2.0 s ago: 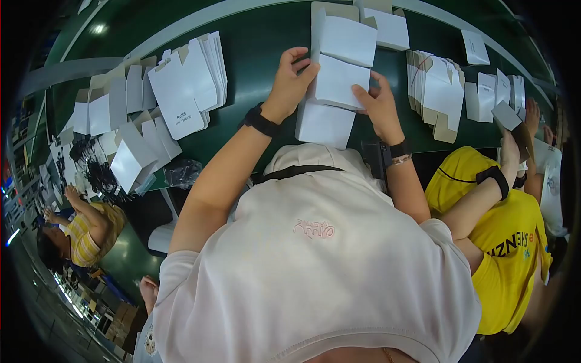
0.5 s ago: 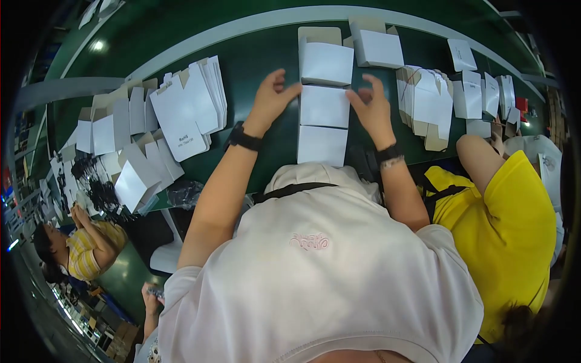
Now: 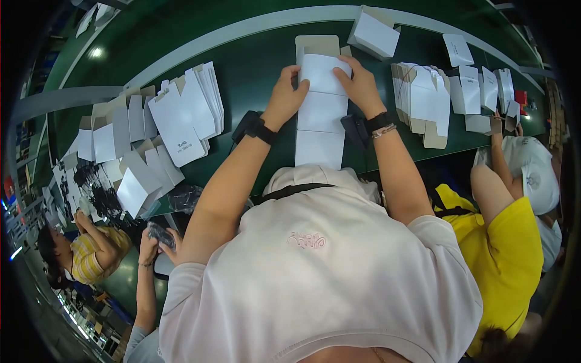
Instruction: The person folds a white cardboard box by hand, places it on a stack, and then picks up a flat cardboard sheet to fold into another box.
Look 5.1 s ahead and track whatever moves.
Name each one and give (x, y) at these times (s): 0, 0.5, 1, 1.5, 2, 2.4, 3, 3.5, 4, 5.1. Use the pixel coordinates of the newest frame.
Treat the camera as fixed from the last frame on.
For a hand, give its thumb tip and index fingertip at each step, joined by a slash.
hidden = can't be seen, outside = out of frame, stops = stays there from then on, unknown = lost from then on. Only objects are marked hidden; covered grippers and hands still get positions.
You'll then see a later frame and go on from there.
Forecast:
stack of nested white cardboard boxes: (321, 107) (323, 103) (340, 108) (341, 107) (345, 110) (346, 111) (351, 107) stops
white cardboard box with open lid: (374, 34) (374, 34) (374, 34) (370, 13) (334, 29) (339, 30) (350, 30) (354, 34) stops
left hand: (308, 80)/(299, 68) (312, 119)/(304, 112) (327, 110)/(305, 93) (328, 105)/(309, 84) (332, 82)/(305, 74) (325, 62)/(296, 42) (340, 58)/(323, 34) (337, 53)/(324, 32) (327, 57)/(330, 41) (327, 47)/(325, 49)
right hand: (335, 69)/(340, 56) (337, 99)/(347, 83) (375, 84)/(384, 68) (383, 4)/(385, 5) (344, 18)/(346, 15) (349, 22)/(349, 18) (355, 18)/(357, 18) (360, 26)/(364, 24) (359, 27)/(362, 25) (354, 32)/(368, 27)

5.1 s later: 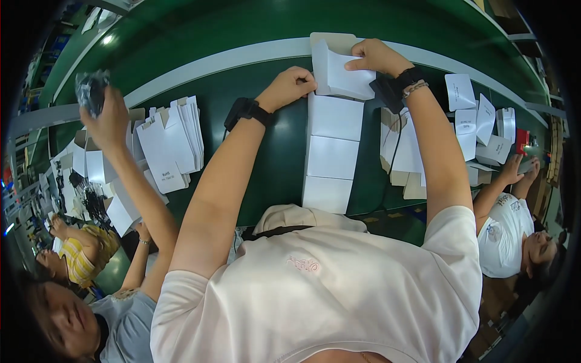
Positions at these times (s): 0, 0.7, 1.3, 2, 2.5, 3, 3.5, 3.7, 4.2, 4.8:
stack of nested white cardboard boxes: (332, 156) (332, 156) (333, 158) (355, 158) (350, 173) stops
white cardboard box with open lid: (343, 73) (341, 76) (343, 76) (350, 78) (347, 85) stops
white foldable cardboard box: (165, 148) (165, 148) (165, 148) (165, 148) (165, 148) (174, 137) (197, 175) (215, 166) (220, 204) (227, 231)
left hand: (315, 85)/(313, 86) (326, 88)/(313, 78) (326, 90)/(309, 82) (344, 171)/(328, 140) (291, 320)/(308, 307) (158, 243)/(151, 230) (181, 182)/(182, 165) (207, 181)/(173, 160) (211, 212)/(216, 199) (235, 272)/(206, 179)
right hand: (346, 69)/(363, 64) (343, 76)/(346, 64) (353, 87)/(360, 76) (363, 172)/(379, 147) (273, 197)/(261, 170) (198, 143)/(212, 132) (231, 181)/(237, 177) (259, 187)/(264, 182) (241, 194)/(223, 166) (229, 218)/(234, 196)

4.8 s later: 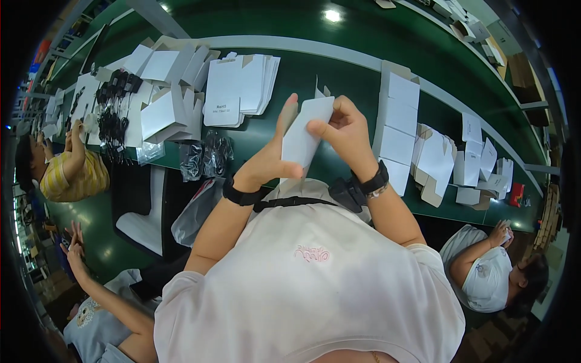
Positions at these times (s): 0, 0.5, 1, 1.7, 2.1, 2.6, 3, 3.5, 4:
white foldable cardboard box: (307, 134) (307, 149) (287, 128) (289, 121) (288, 121) (294, 126) (297, 136) (298, 141) (295, 145)
left hand: (304, 170)/(293, 98) (316, 195)/(279, 94) (289, 152)/(272, 106) (259, 113)/(245, 115) (265, 114)/(241, 107) (299, 150)/(253, 93) (297, 155)/(262, 97) (289, 136)/(270, 112) (279, 124)/(267, 109)
right hand: (309, 127)/(318, 114) (304, 141)/(305, 120) (320, 132)/(323, 107) (323, 118)/(319, 107) (319, 125)/(315, 111) (328, 131)/(332, 84) (345, 123)/(337, 83) (338, 114)/(324, 114) (327, 120)/(323, 110)

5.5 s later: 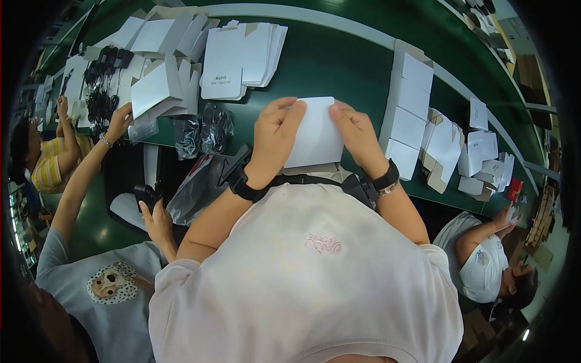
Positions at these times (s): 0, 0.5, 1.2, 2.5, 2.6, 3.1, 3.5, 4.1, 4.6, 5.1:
white foldable cardboard box: (314, 133) (312, 138) (316, 137) (312, 126) (312, 128) (308, 108) (285, 73) (237, 106) (230, 106) (312, 66)
left hand: (298, 104)/(300, 115) (297, 109)/(299, 105) (316, 159)/(312, 135) (310, 157)/(316, 132) (311, 156)/(317, 131) (300, 113)/(272, 84) (272, 73)/(245, 40) (256, 123)/(228, 89) (249, 130)/(207, 92) (307, 110)/(261, 59)
right hand: (331, 109)/(322, 119) (323, 136)/(318, 113) (323, 157)/(321, 133) (333, 144)/(327, 114) (328, 147)/(325, 111) (315, 119)/(339, 55) (302, 106)/(316, 30) (274, 112)/(264, 55) (313, 112)/(325, 23) (339, 102)/(326, 85)

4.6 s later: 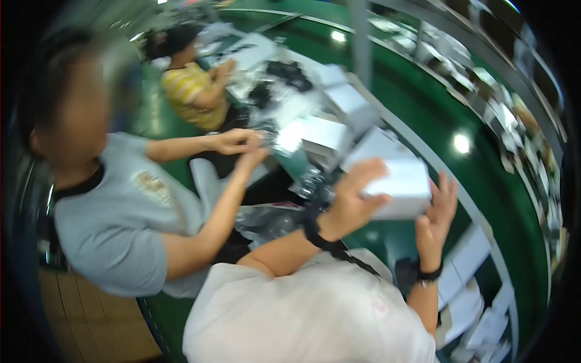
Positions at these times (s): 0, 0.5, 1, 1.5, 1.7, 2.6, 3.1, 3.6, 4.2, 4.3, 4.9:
white foldable cardboard box: (396, 188) (433, 196) (439, 210) (463, 219) stops
white foldable cardboard sheet: (374, 150) (374, 150) (374, 150) (383, 157) (377, 159) (403, 187) (413, 191) (409, 197) (403, 215) (404, 210) (400, 224)
left hand: (392, 205)/(383, 171) (413, 219)/(412, 176) (416, 241)/(412, 204) (377, 166)/(371, 144) (375, 157)/(366, 132) (398, 178)/(394, 167) (404, 218)/(409, 182) (398, 207)/(398, 204) (393, 249)/(407, 197) (384, 253)/(406, 187) (401, 206)/(399, 174)
right hand: (421, 218)/(449, 177) (426, 228)/(424, 214) (413, 223)/(446, 204) (454, 226)/(459, 203) (430, 227)/(439, 206) (432, 206)/(447, 189) (417, 209)/(436, 191) (425, 209)/(439, 187) (418, 210)/(426, 205) (416, 212)/(424, 206) (412, 214)/(423, 207)

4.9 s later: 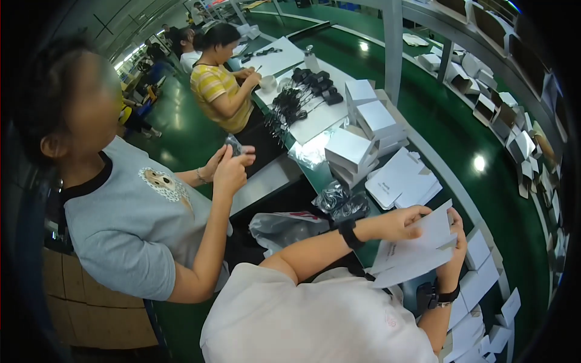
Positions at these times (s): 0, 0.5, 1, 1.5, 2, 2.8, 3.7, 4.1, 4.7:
white foldable cardboard sheet: (416, 247) (399, 261) (430, 227) (431, 223) (436, 237) (427, 239) (420, 238) (425, 234) (431, 240)
left hand: (420, 231)/(421, 197) (424, 230)/(418, 228) (407, 259)/(424, 197) (412, 227)/(399, 181) (412, 232)/(415, 202) (413, 221)/(416, 211) (407, 218)/(412, 218) (414, 231)/(415, 219) (414, 227)/(412, 221)
right hand: (429, 239)/(441, 233) (411, 264)/(412, 252) (438, 233)/(442, 226) (437, 230)/(454, 210) (437, 244)/(446, 226) (441, 244)/(447, 235) (432, 251)/(442, 240) (436, 245)/(443, 231) (441, 244)/(441, 238)

